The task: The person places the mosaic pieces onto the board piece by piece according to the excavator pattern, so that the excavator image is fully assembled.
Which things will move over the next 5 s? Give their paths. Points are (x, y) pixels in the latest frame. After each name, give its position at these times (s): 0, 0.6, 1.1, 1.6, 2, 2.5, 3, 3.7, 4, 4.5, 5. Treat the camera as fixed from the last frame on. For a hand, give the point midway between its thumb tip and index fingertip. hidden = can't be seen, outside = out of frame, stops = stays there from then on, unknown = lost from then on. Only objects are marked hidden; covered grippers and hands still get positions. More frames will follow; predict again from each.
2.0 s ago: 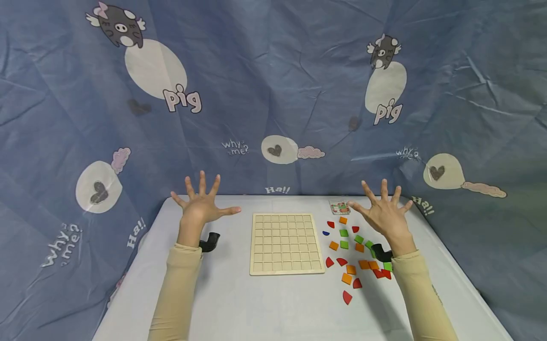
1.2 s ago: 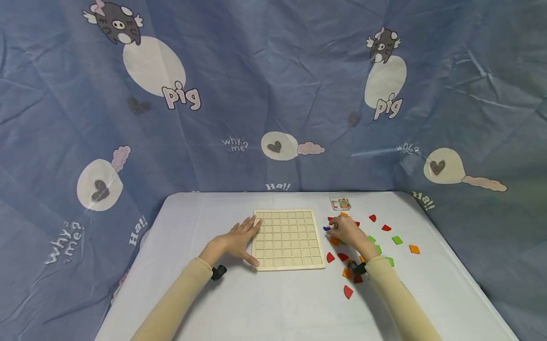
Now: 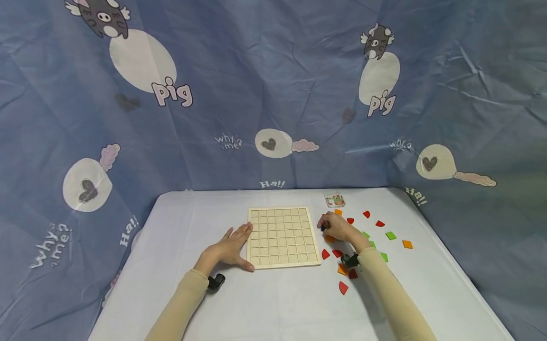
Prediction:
blue mosaic piece: (323, 227) (323, 227) (315, 224) (308, 224) stops
right hand: (316, 229) (315, 230) (308, 227) (301, 224) (300, 224) (300, 224) (300, 225) (313, 215) (328, 211) (332, 214) (332, 216)

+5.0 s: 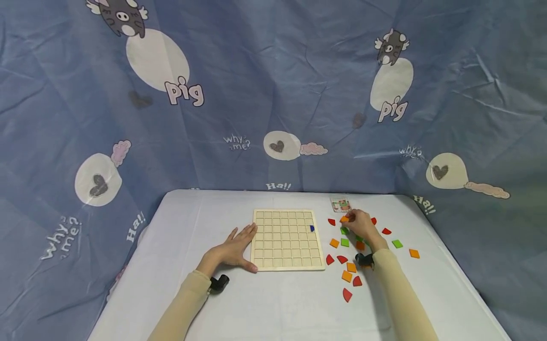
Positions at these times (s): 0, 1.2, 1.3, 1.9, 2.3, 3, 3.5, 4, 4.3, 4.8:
orange square tile: (344, 220) (312, 235) stops
green square tile: (371, 242) (371, 242) (371, 242) (371, 242) (371, 242) (370, 242) (371, 242) (360, 233) (334, 229) (306, 227)
right hand: (338, 221) (306, 235) (306, 236) (306, 236) (309, 235) (360, 241) (364, 243) (352, 235) (327, 229) (300, 229)

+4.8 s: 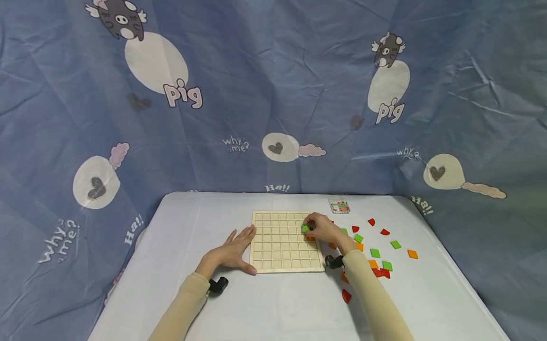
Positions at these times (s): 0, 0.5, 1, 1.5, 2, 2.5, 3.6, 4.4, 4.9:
green square tile: (358, 238) (358, 238) (358, 238) (358, 238) (358, 238) (358, 239) (309, 234) (302, 237) (302, 238)
right hand: (299, 230) (295, 230) (294, 231) (304, 228) (343, 234) (350, 239) (302, 235) (295, 238) (295, 238)

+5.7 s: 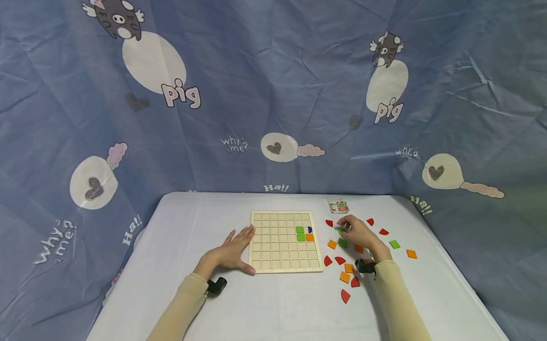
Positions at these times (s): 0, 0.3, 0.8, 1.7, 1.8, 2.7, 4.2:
green square tile: (342, 231) (342, 232) (342, 231) (299, 235) (295, 236) stops
right hand: (333, 229) (334, 233) (335, 233) (293, 235) (288, 237) (285, 238) (334, 243)

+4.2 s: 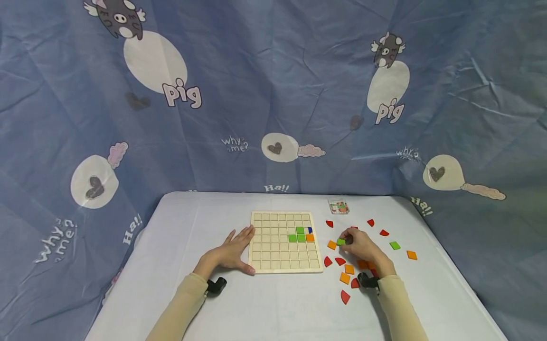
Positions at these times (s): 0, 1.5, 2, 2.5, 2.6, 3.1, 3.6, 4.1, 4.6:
green square tile: (341, 242) (284, 237) stops
green square tile: (374, 254) (374, 254) (374, 254) (374, 253) (374, 253) (374, 253) (372, 250) (346, 237) (297, 230)
right hand: (334, 243) (278, 238) (279, 237) (324, 239) (336, 242) (365, 253) (363, 252) (337, 239) (291, 230)

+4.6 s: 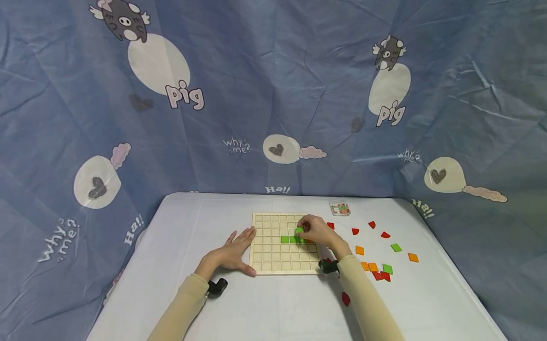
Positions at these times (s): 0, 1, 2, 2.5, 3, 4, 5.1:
green square tile: (298, 231) (284, 232) stops
red quarter-circle tile: (385, 235) (385, 235) (385, 235) (385, 235) (385, 235) (378, 239) (332, 229)
right hand: (292, 231) (276, 232) (286, 228) (344, 233) (376, 234) (373, 237) (328, 231)

